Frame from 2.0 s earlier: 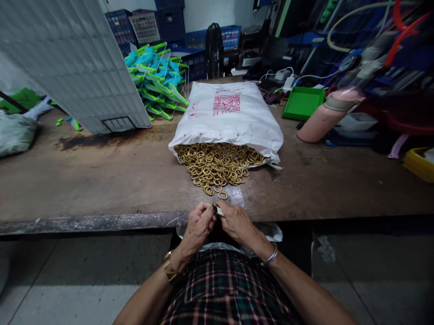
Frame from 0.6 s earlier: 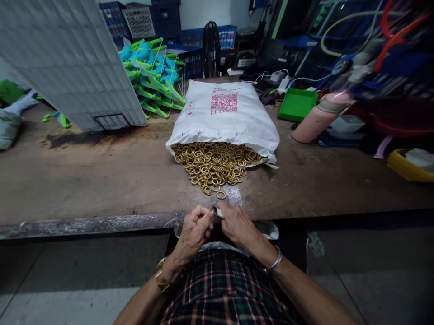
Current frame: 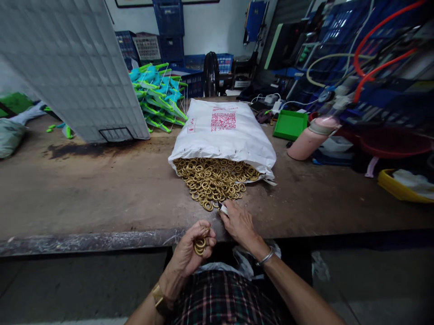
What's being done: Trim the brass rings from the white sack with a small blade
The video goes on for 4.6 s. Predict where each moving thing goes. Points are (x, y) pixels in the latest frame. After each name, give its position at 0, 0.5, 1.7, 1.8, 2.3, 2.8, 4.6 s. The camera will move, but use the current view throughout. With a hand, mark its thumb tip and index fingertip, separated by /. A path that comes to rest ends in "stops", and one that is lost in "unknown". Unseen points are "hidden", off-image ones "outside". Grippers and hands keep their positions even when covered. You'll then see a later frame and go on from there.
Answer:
small blade with white handle: (223, 209) (222, 223) (223, 221) (220, 223) (214, 227) (214, 229) (228, 209)
brass ring: (218, 218) (215, 223) (212, 226) (211, 226) (209, 227) (209, 229) hidden
left hand: (205, 228)/(206, 228) (209, 221)/(210, 225) (210, 225)/(210, 232) (208, 224)/(209, 231) (208, 224)/(207, 232) (208, 226)/(207, 236) (217, 213)/(216, 218)
right hand: (223, 211)/(223, 209) (222, 226)/(217, 220) (216, 219)/(216, 226) (217, 224)/(215, 229) (217, 233)/(212, 233) (218, 235)/(212, 233) (219, 209)/(223, 219)

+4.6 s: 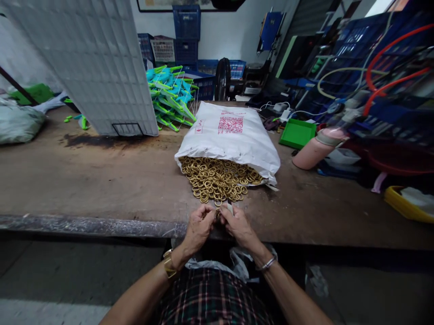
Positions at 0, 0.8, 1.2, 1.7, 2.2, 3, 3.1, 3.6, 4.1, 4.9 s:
small blade with white handle: (229, 208) (230, 207) (226, 210) (226, 209) (219, 217) (218, 220) (218, 220) (216, 219) (222, 213) (221, 215)
brass ring: (218, 214) (218, 214) (216, 213) (216, 215) (215, 214) (215, 217) (214, 217) (212, 218) (211, 216) (207, 219)
left hand: (218, 210)/(216, 215) (218, 212)/(216, 217) (218, 213)/(216, 219) (216, 215)/(214, 221) (214, 212)/(211, 219) (215, 215)/(212, 222) (215, 215)/(212, 222) (213, 220)/(209, 228) (207, 216)/(207, 222) (205, 215)/(205, 220)
right hand: (220, 207)/(222, 217) (220, 207)/(221, 213) (219, 210)/(218, 215) (219, 210)/(216, 215) (220, 223)/(216, 223) (220, 226)/(215, 226) (220, 226)/(214, 226) (222, 226)/(215, 223) (210, 213)/(210, 223) (212, 215)/(209, 216)

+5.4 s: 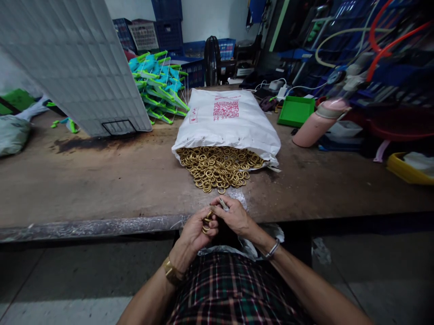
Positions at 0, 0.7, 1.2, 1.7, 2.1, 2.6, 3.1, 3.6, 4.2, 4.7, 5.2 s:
small blade with white handle: (224, 205) (224, 208) (219, 215) (226, 200) (222, 194) (227, 200) (229, 196) (225, 205) (230, 202) (226, 202) (225, 200)
brass ring: (221, 190) (221, 190) (221, 190) (221, 190) (222, 193) (223, 196) (224, 199) (218, 206) (218, 207) stops
left hand: (214, 210)/(213, 209) (216, 217)/(213, 217) (212, 213)/(210, 214) (213, 211)/(211, 214) (206, 206)/(211, 211) (207, 205)/(208, 209) (213, 204)/(210, 209) (219, 202)/(217, 209) (217, 206)/(216, 213) stops
right hand: (212, 207)/(211, 208) (213, 209)/(213, 214) (227, 220)/(218, 219) (231, 204)/(224, 200) (226, 197)/(222, 194) (230, 202)/(226, 200) (229, 199)/(228, 197) (227, 207)/(223, 206) (223, 201)/(223, 206) (218, 202)/(223, 210) (218, 201)/(221, 210)

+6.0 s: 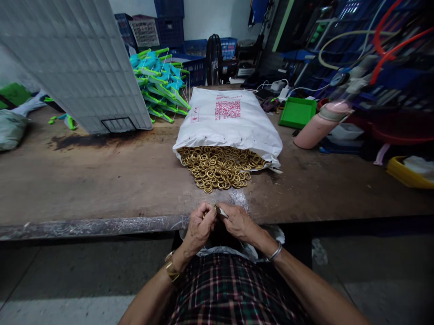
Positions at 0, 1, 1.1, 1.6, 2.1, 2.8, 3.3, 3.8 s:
small blade with white handle: (222, 212) (218, 192) (225, 191) (239, 198) (240, 200) (235, 198) (224, 211) (218, 197)
brass ring: hidden hidden hidden (226, 201) (224, 206) (224, 208) (220, 208) (218, 211)
left hand: (217, 207)/(214, 216) (220, 230)/(221, 229) (222, 233)/(222, 233) (221, 202)/(220, 205) (223, 204)/(222, 210) (226, 208)/(225, 215) (220, 207)/(218, 214) (216, 211)/(220, 218)
right hand: (224, 215)/(219, 218) (219, 194)/(213, 192) (221, 191)/(218, 192) (232, 204)/(228, 205) (231, 203)/(229, 203) (228, 200)/(229, 211) (228, 216)/(223, 216) (223, 201)/(219, 198)

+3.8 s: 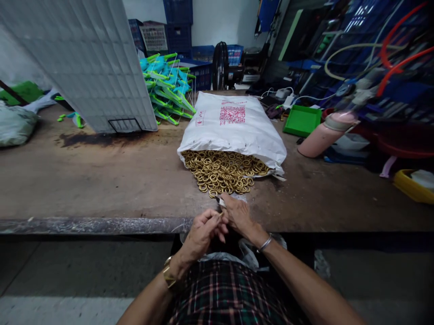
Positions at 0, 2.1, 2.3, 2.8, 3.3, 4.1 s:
small blade with white handle: (220, 201) (226, 196) (228, 197) (229, 201) (229, 208) (220, 215)
brass ring: hidden (213, 196) (216, 203) (218, 209) (220, 212) (216, 215)
left hand: (219, 215)/(222, 223) (210, 201)/(210, 194) (215, 203)/(216, 206) (220, 208)/(219, 212) (219, 209)/(218, 216) (217, 213)/(214, 221)
right hand: (225, 206)/(221, 202) (217, 196)/(218, 202) (219, 201)/(221, 206) (220, 202)/(224, 210) (227, 210)/(224, 213) (226, 221)/(219, 215)

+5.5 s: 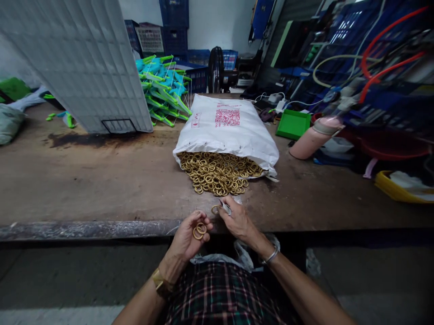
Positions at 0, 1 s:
left hand: (203, 213)/(204, 216) (212, 215)/(212, 223)

